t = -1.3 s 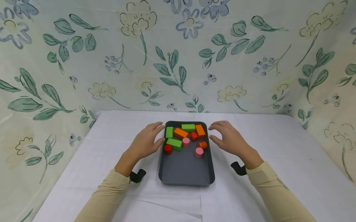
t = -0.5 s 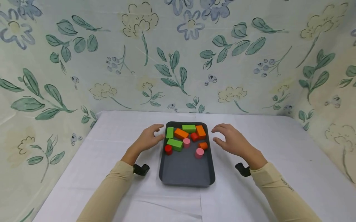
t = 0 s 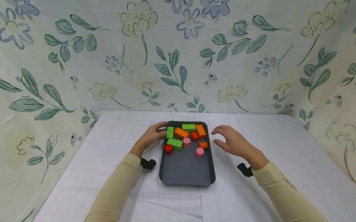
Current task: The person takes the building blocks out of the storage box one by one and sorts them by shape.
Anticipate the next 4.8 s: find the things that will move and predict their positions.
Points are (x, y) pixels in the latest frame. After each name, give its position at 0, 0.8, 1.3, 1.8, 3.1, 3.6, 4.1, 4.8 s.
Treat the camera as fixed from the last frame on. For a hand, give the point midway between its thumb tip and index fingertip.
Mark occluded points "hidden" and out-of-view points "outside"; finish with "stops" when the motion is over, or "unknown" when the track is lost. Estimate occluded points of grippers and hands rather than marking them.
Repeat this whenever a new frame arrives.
green rectangular block: (175, 144) (175, 144) (175, 144) (175, 144) (176, 145) (179, 143) (198, 128) (222, 122)
right hand: (216, 140) (212, 139) (197, 137) (179, 143) (178, 147) (179, 143) (199, 129) (224, 122)

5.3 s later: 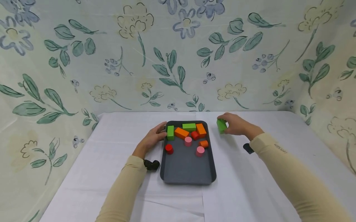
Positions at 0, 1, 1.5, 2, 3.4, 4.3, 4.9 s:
green rectangular block: (221, 126) (216, 133) stops
green rectangular block: (171, 132) (171, 132) (171, 132) (171, 132) (171, 132) (171, 130) (180, 123)
right hand: (224, 126) (219, 132) (218, 132) (218, 127) (173, 129) (173, 131) (182, 125)

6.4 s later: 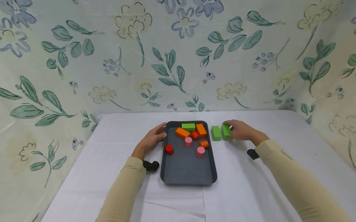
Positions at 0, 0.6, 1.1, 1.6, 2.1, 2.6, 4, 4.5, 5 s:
orange rectangular block: (201, 130) (201, 130) (201, 130) (201, 130) (201, 130) (199, 130) (236, 120) (247, 124) (240, 128)
right hand: (228, 132) (224, 132) (221, 132) (219, 133) (212, 125) (202, 132) (238, 121) (249, 126) (241, 129)

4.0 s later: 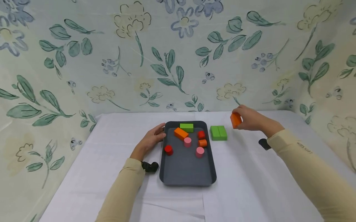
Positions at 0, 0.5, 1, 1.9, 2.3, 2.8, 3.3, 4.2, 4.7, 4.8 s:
orange rectangular block: (235, 120) (246, 124) (239, 128) (230, 131) stops
right hand: (238, 121) (248, 126) (240, 129) (231, 132) (230, 133) (230, 133) (224, 123) (203, 145) (202, 144) (202, 142)

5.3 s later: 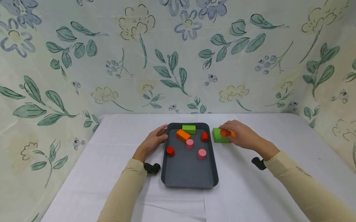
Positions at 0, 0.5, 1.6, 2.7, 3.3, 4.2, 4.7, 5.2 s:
orange cylinder block: (225, 133) (245, 128) (241, 128) (240, 131) (240, 131) (217, 144) stops
right hand: (226, 134) (246, 129) (243, 130) (242, 131) (241, 131) (222, 147) (195, 134) (184, 138)

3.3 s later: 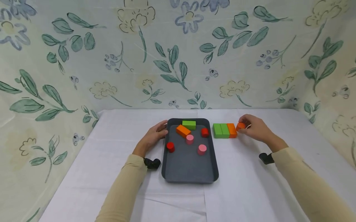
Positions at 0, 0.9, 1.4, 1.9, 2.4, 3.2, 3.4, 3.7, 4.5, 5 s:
orange cylinder block: (241, 127) (218, 140) stops
orange rectangular block: (183, 131) (183, 131) (183, 131) (182, 131) (183, 134) (191, 137) (189, 137) (194, 127) (247, 115) (245, 126)
right hand: (241, 127) (222, 143) (195, 130) (184, 134) (185, 136) (193, 138) (191, 136) (195, 127) (248, 116) (246, 126)

